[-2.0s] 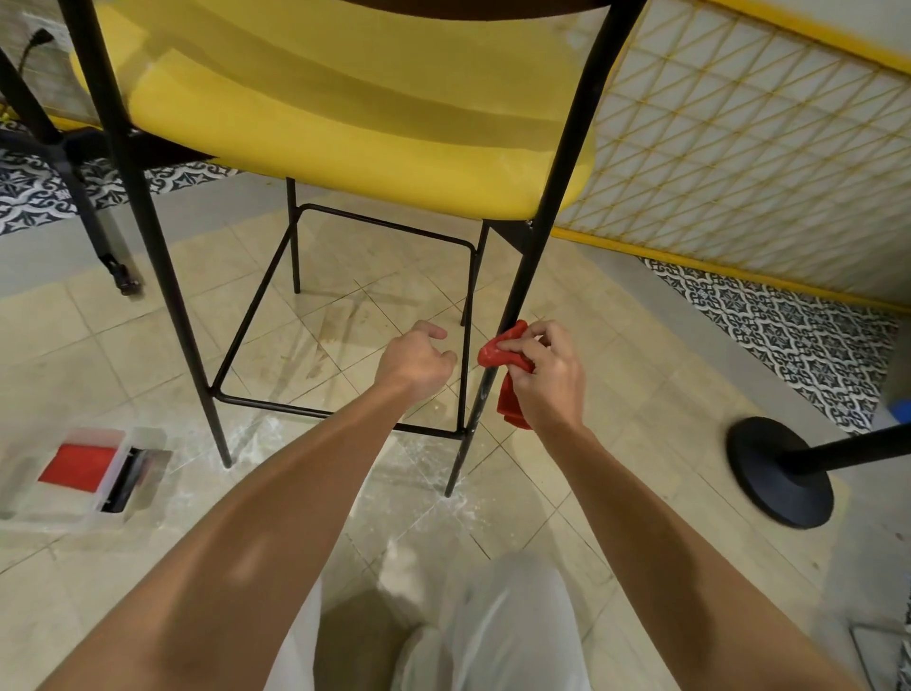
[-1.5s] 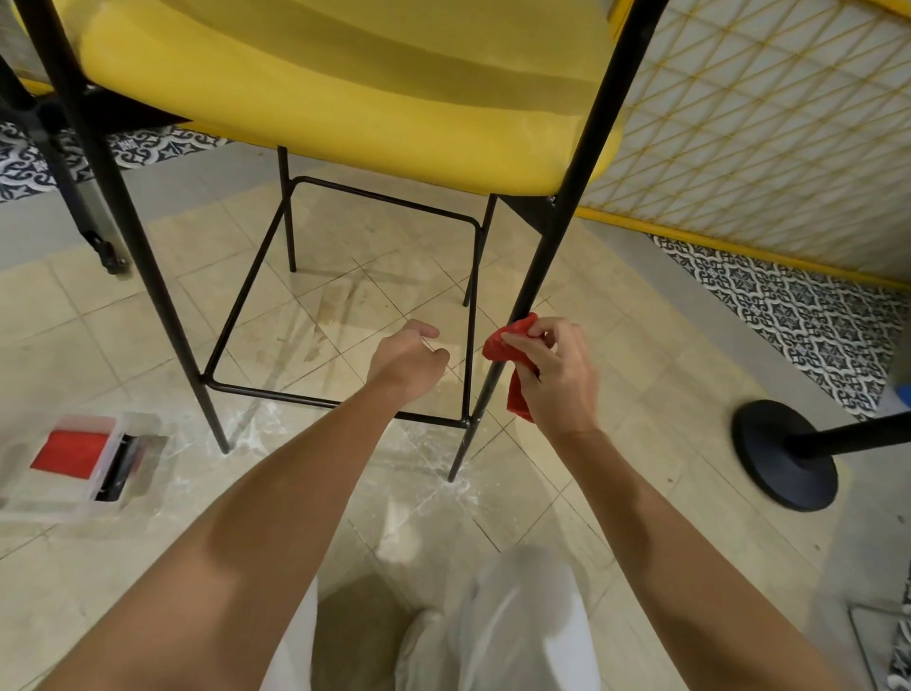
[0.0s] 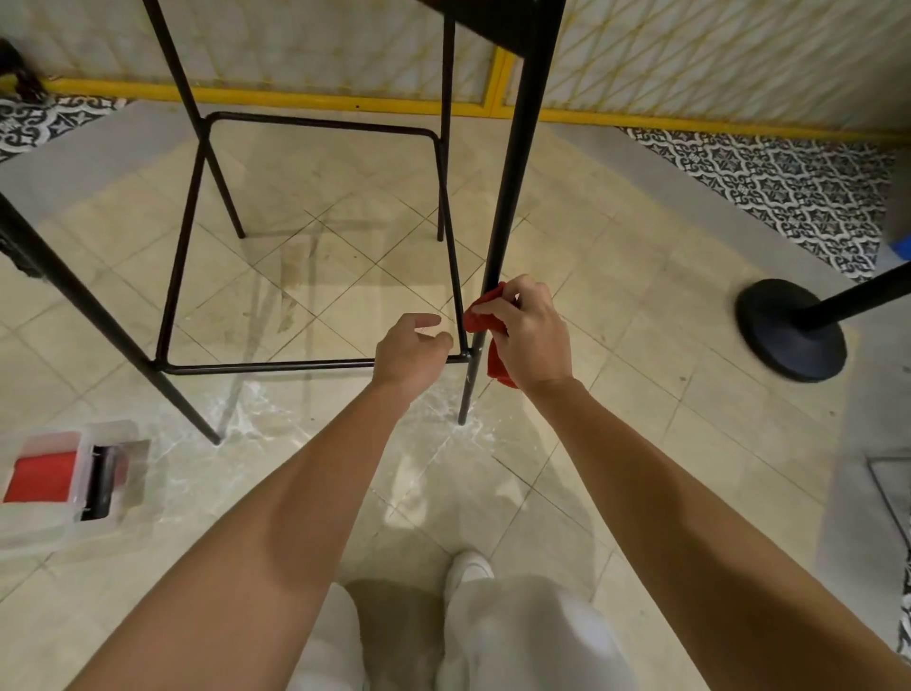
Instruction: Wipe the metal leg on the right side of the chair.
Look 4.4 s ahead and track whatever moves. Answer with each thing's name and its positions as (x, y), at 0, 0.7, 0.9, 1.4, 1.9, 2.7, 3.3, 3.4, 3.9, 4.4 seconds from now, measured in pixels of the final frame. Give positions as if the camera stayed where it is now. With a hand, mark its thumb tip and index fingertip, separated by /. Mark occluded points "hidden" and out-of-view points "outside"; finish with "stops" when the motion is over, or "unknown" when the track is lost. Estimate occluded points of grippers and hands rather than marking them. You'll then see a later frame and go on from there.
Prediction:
red cloth: (490, 326) (502, 345) (525, 335) (504, 330) (517, 285) (505, 353) (501, 370) (498, 373) (494, 377) (474, 376)
left hand: (444, 334)/(440, 316) (449, 342)/(445, 326) (453, 331)/(451, 314) (459, 324)/(458, 307) (461, 315)/(458, 298) (449, 336)/(447, 320) (451, 338)/(451, 326) (453, 339)/(451, 327) (455, 341)/(453, 326) (444, 341)/(446, 328)
right hand: (484, 325)/(481, 311) (501, 333)/(494, 315) (525, 304)/(530, 278) (496, 292)/(500, 269) (511, 237)/(516, 216) (492, 320)/(498, 305) (491, 338)/(489, 325) (488, 342)/(487, 329) (487, 344)/(488, 335) (478, 374)/(471, 353)

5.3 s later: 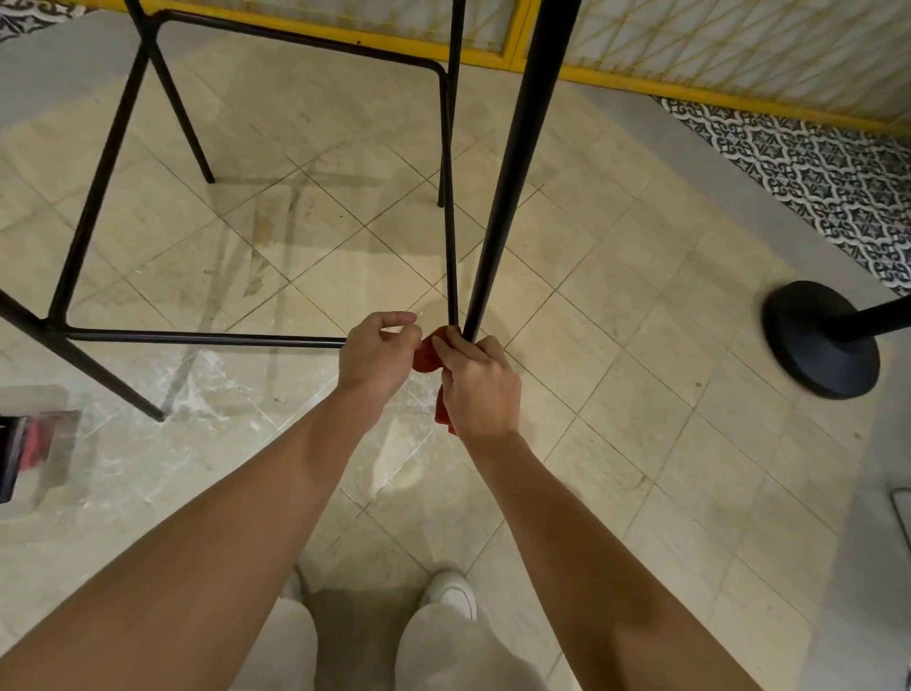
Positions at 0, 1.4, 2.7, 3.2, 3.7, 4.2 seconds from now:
red cloth: (434, 363) (435, 357) (450, 363) (465, 400) (460, 402) (476, 378)
left hand: (413, 325)/(417, 312) (438, 325)/(404, 300) (450, 334)/(438, 326) (456, 365)/(441, 360) (456, 372)/(445, 371) (475, 357)/(454, 359)
right hand: (451, 374)/(436, 348) (480, 372)/(501, 334) (506, 379)/(520, 342) (513, 400)/(528, 371) (514, 405)/(526, 377) (512, 390)/(522, 358)

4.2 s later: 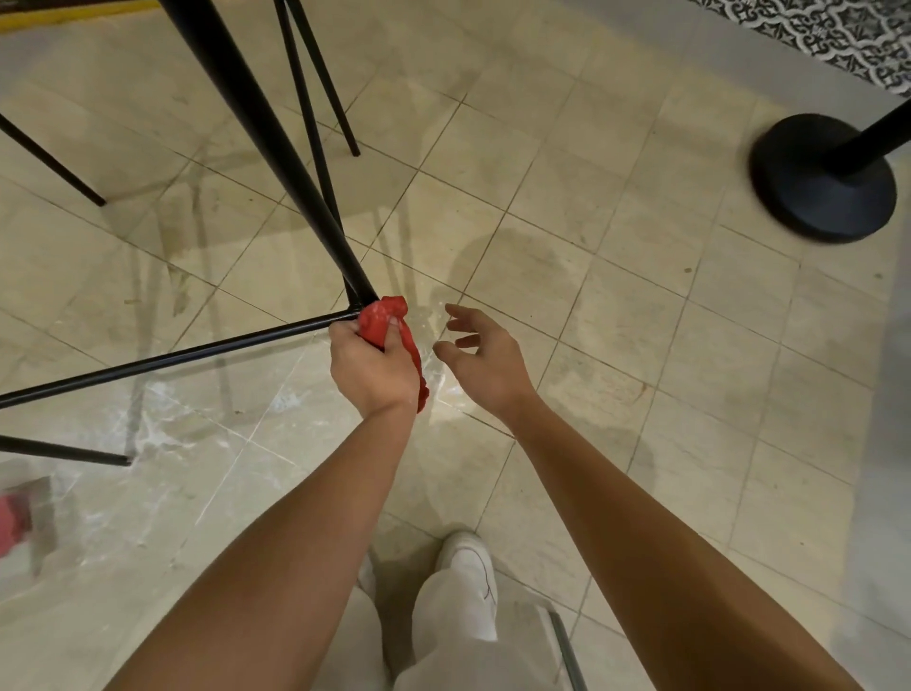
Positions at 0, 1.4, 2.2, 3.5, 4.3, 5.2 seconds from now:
red cloth: (397, 339) (383, 355) (399, 370) (406, 354) (408, 357) (378, 322)
left hand: (388, 316)/(366, 325) (376, 343)/(373, 341) (396, 350)/(380, 351) (370, 333)/(378, 326) (377, 338)/(383, 336) (349, 333)/(359, 335)
right hand: (437, 342)/(445, 302) (432, 356)/(440, 330) (419, 366)/(422, 348) (410, 335)/(402, 334) (409, 338)/(405, 347) (379, 284)/(376, 297)

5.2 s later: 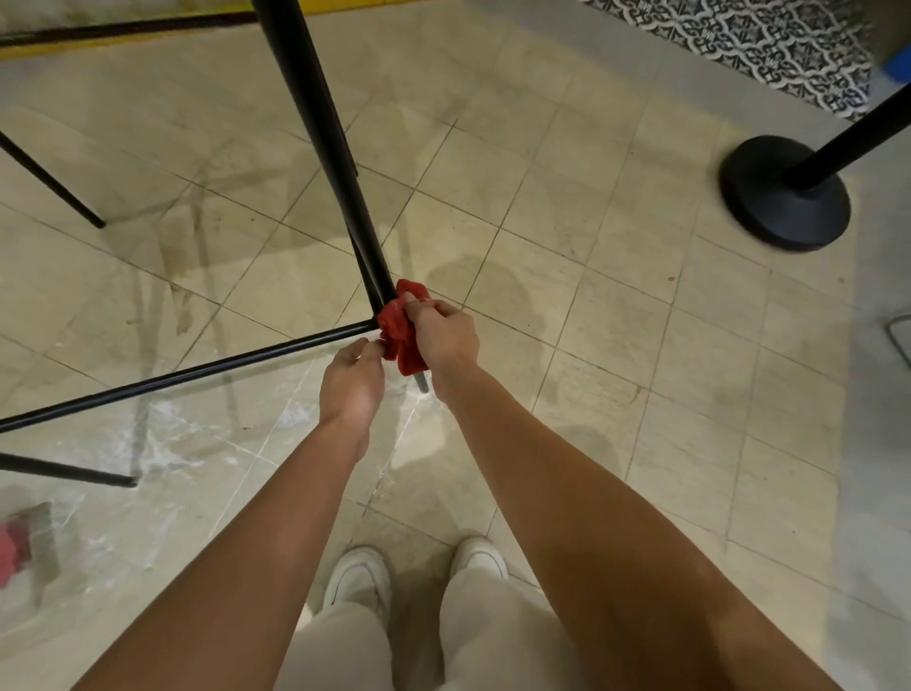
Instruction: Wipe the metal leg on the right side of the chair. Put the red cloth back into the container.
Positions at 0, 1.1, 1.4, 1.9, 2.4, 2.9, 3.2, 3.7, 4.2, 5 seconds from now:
red cloth: (403, 329) (395, 297) (392, 370) (363, 325) (371, 347) (251, 382) (215, 393) (175, 415) outside outside
left hand: (375, 341)/(381, 344) (332, 312)/(335, 307) (394, 329)/(380, 318) (348, 301)/(333, 277) (348, 316)/(342, 299) (219, 366)/(221, 346) (178, 377)/(179, 358) (146, 392)/(141, 376) outside outside
right hand: (404, 294)/(400, 306) (385, 260)/(389, 268) (391, 347)/(390, 350) (413, 317)/(399, 330) (390, 311)/(388, 318) (326, 316)/(328, 309) (282, 334)/(292, 322) (185, 381)/(218, 388) outside outside

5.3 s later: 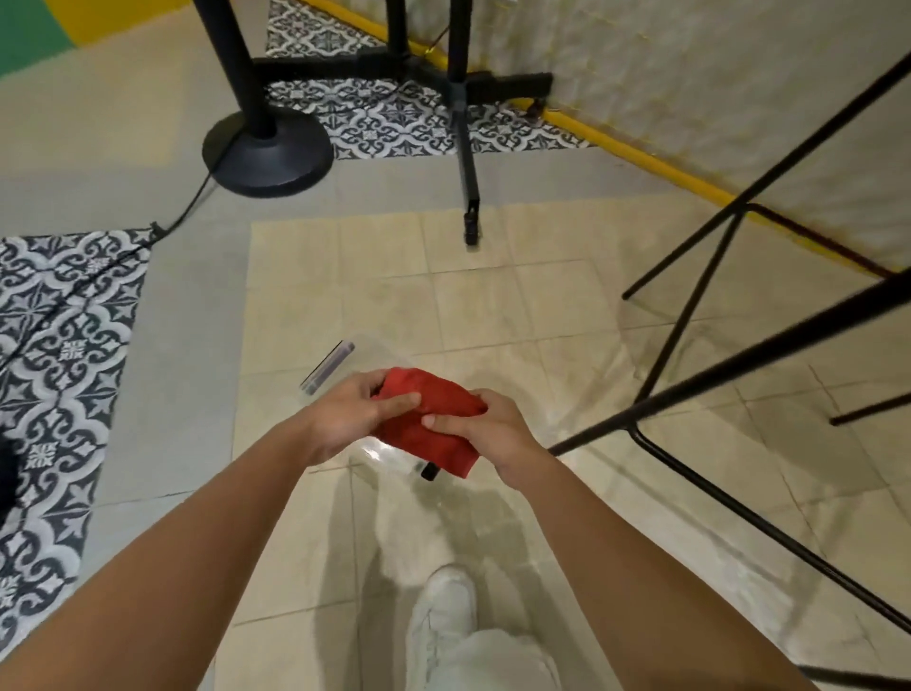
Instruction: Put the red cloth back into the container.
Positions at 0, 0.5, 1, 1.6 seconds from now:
red cloth: (430, 417) (388, 399) (400, 405) (405, 396)
left hand: (420, 396)/(425, 385) (384, 367)/(379, 368) (385, 392)/(376, 383) (393, 401)/(391, 377)
right hand: (418, 420)/(445, 400) (387, 407)/(402, 403) (406, 411)/(420, 412) (400, 418)/(414, 406)

